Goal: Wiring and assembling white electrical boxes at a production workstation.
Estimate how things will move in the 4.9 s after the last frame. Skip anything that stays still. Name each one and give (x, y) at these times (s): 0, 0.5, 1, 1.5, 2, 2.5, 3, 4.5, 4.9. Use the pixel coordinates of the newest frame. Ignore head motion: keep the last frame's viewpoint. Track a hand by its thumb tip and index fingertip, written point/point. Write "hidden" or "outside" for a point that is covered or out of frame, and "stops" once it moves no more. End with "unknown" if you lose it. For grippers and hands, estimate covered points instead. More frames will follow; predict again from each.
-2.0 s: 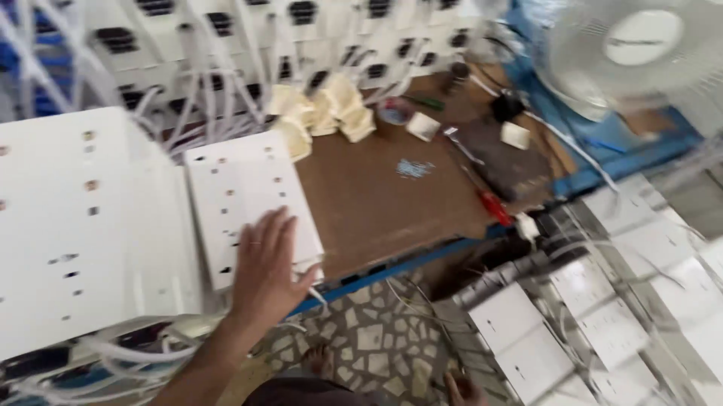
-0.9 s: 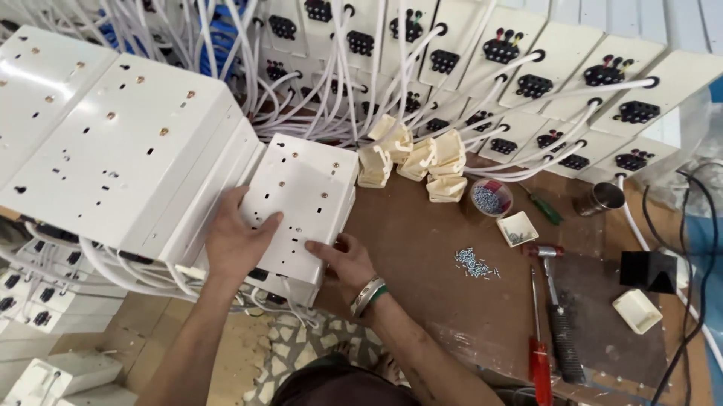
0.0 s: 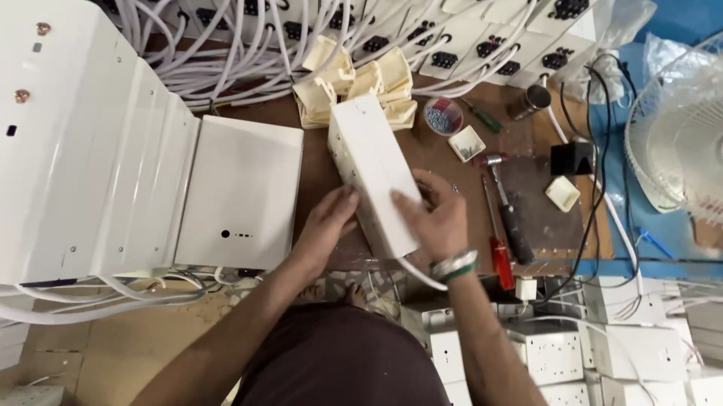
white metal electrical box: (375, 178) (342, 175) (342, 192) (388, 169) (387, 172) (400, 159) stops
cream plastic terminal cover: (313, 101) (313, 101) (313, 101) (313, 101) (312, 88) (360, 159) (422, 252) (386, 308) (408, 312)
red-handled screwdriver: (497, 242) (497, 242) (497, 242) (497, 242) (497, 242) (497, 242) (497, 242) (451, 180) (507, 236)
left hand: (354, 197)/(351, 187) (354, 207)/(344, 189) (339, 213)/(323, 200) (356, 205)/(358, 195) (315, 86)/(311, 71) (309, 43)/(306, 36) (393, 259)/(400, 228) (383, 291)/(389, 282) (403, 286)/(412, 286)
right hand: (396, 196)/(415, 173) (369, 223)/(388, 191) (398, 223)/(393, 222) (395, 234)/(429, 188) (403, 222)/(439, 197) (440, 263)/(450, 253) (444, 260)/(435, 234) (432, 185)/(439, 182) (460, 232)/(457, 230)

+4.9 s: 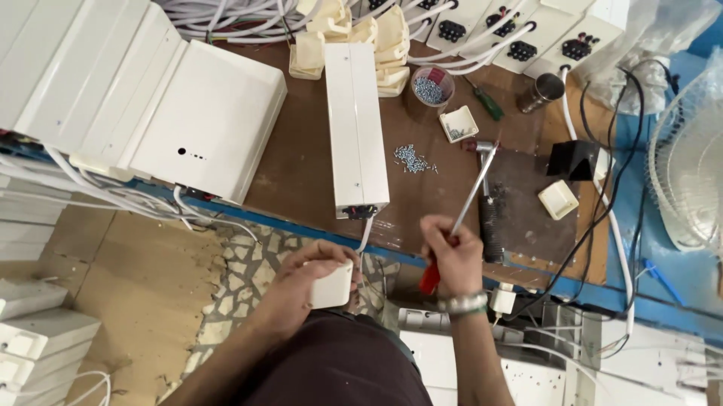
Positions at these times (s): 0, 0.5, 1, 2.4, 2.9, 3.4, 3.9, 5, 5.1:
cream plastic terminal cover: (331, 285) (309, 253) (304, 246) (373, 246) (366, 277) (370, 254) (370, 252) (357, 216) (356, 216)
red-handled screwdriver: (454, 231) (396, 281) (343, 353) (388, 348) (401, 369) (401, 368) (392, 366) (383, 310) (383, 310)
left hand: (329, 257)/(339, 260) (346, 265)/(358, 257) (334, 218)/(347, 225) (377, 200)/(400, 216) (365, 260)/(385, 252) (363, 231)/(383, 235) (363, 235)/(373, 231) (359, 211)/(362, 205) (359, 212)/(361, 205)
right hand: (425, 225)/(424, 222) (374, 270)/(372, 268) (328, 375)/(356, 340) (378, 368)/(390, 346) (397, 393)/(410, 371) (395, 399)/(416, 371) (385, 398)/(405, 368) (381, 331)/(395, 310) (381, 331)/(393, 310)

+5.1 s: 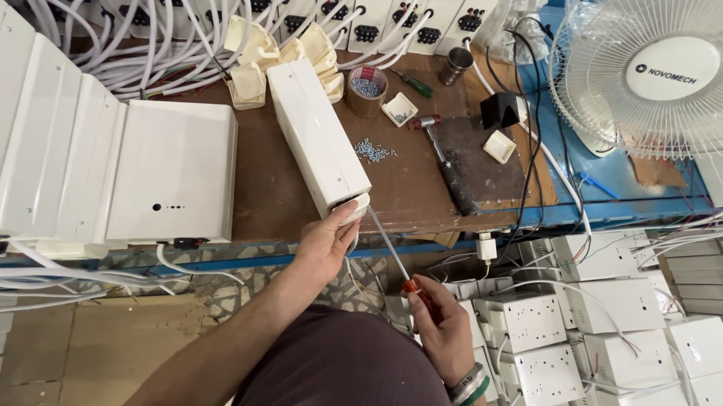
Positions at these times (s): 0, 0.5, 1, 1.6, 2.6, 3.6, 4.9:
cream plastic terminal cover: (354, 210) (353, 190) stops
red-handled screwdriver: (408, 279) (406, 282) (414, 277) (413, 275) (409, 271) (412, 258) (404, 260)
left hand: (352, 208)/(349, 206) (381, 231)/(395, 235) (386, 222)/(398, 230) (387, 221)/(398, 230) (385, 215)/(393, 222) (384, 206)/(392, 213) (376, 197)/(385, 203)
right hand: (413, 299)/(414, 279) (423, 289)/(407, 296) (427, 298)/(412, 304) (425, 294)/(412, 306) (410, 288)/(408, 282) (412, 282)/(419, 272) (408, 278)/(413, 269)

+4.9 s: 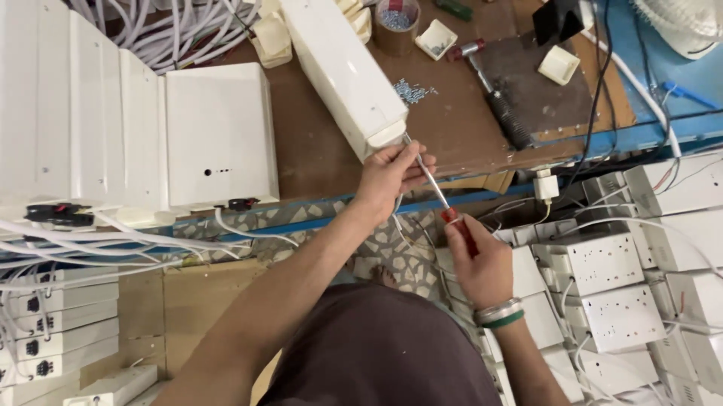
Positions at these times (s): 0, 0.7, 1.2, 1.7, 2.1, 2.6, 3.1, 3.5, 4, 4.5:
red-handled screwdriver: (446, 206) (448, 202) (441, 200) (437, 209) (438, 211) (422, 218) (436, 211) (441, 218) (462, 156) (458, 167)
left hand: (411, 141)/(422, 147) (411, 139)/(422, 146) (404, 137)/(414, 144) (404, 138)/(414, 146) (402, 137)/(411, 145) (389, 140)/(396, 146) (399, 137)/(410, 146) (390, 145)/(402, 154) (392, 167)/(404, 174) (388, 166)/(400, 171)
right hand: (452, 225)/(457, 215) (463, 216)/(448, 230) (450, 220)/(441, 230) (445, 231)/(450, 225) (447, 231)/(450, 228) (437, 221)/(412, 222) (440, 230)/(433, 239) (443, 238)/(452, 235) (462, 177)/(471, 171) (460, 189)/(465, 182)

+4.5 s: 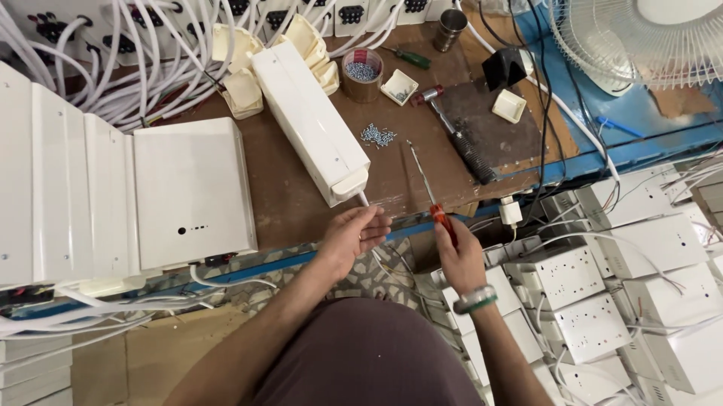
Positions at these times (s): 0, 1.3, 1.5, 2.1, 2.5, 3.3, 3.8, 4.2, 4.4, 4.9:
white metal electrical box: (310, 122) (310, 122) (310, 122) (310, 122) (310, 122) (310, 122) (310, 122) (314, 129) (302, 133) (285, 144)
cream plastic terminal cover: (349, 184) (349, 184) (349, 184) (349, 184) (349, 184) (349, 184) (349, 184) (358, 181) (345, 185) (323, 190)
red-handled screwdriver: (434, 204) (447, 225) (447, 233) (443, 245) (443, 249) (418, 267) (408, 265) (406, 263) (406, 259) (413, 255)
left hand: (368, 208)/(380, 212) (398, 146)/(399, 142) (400, 156)/(404, 156) (401, 169)/(407, 172) (401, 172)/(407, 174) (359, 192)/(366, 192) (356, 182)/(364, 188) (368, 184)/(377, 186) (361, 184)/(372, 188) (359, 181)/(370, 188)
right hand: (438, 225)/(441, 218) (455, 250)/(447, 242) (458, 259)/(451, 249) (452, 275)/(454, 257) (447, 278)/(457, 260) (430, 285)/(425, 283) (417, 286)/(418, 279) (410, 286)/(414, 273) (410, 282)/(418, 269) (417, 276)/(427, 258)

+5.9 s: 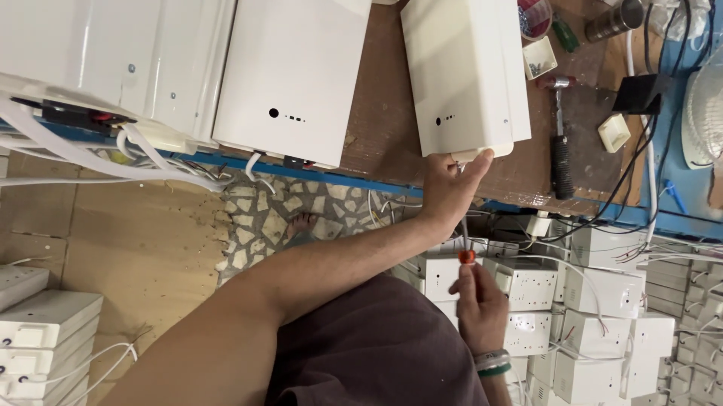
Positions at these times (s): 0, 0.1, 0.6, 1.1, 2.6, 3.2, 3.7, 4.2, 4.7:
white metal electrical box: (465, 74) (461, 75) (453, 73) (459, 76) hidden hidden hidden (486, 37) (444, 34)
cream plastic terminal cover: (482, 152) (479, 151) (468, 151) (474, 151) hidden hidden hidden (492, 125) (451, 111)
red-handled screwdriver: (467, 250) (472, 250) (456, 251) (471, 249) (484, 217) (466, 255) (472, 219) (455, 227) (462, 217)
left hand: (490, 155)/(489, 164) (489, 154)/(486, 164) (487, 154)/(474, 152) (489, 156)/(477, 155) (467, 124)/(487, 126) unknown
right hand: (464, 268)/(455, 268) (470, 268)/(470, 261) (463, 268)/(445, 263) (462, 267)/(477, 253) (466, 232)/(464, 223) (460, 263)/(444, 255) (454, 242)/(464, 220) (454, 241)/(462, 226) (453, 233)/(471, 217)

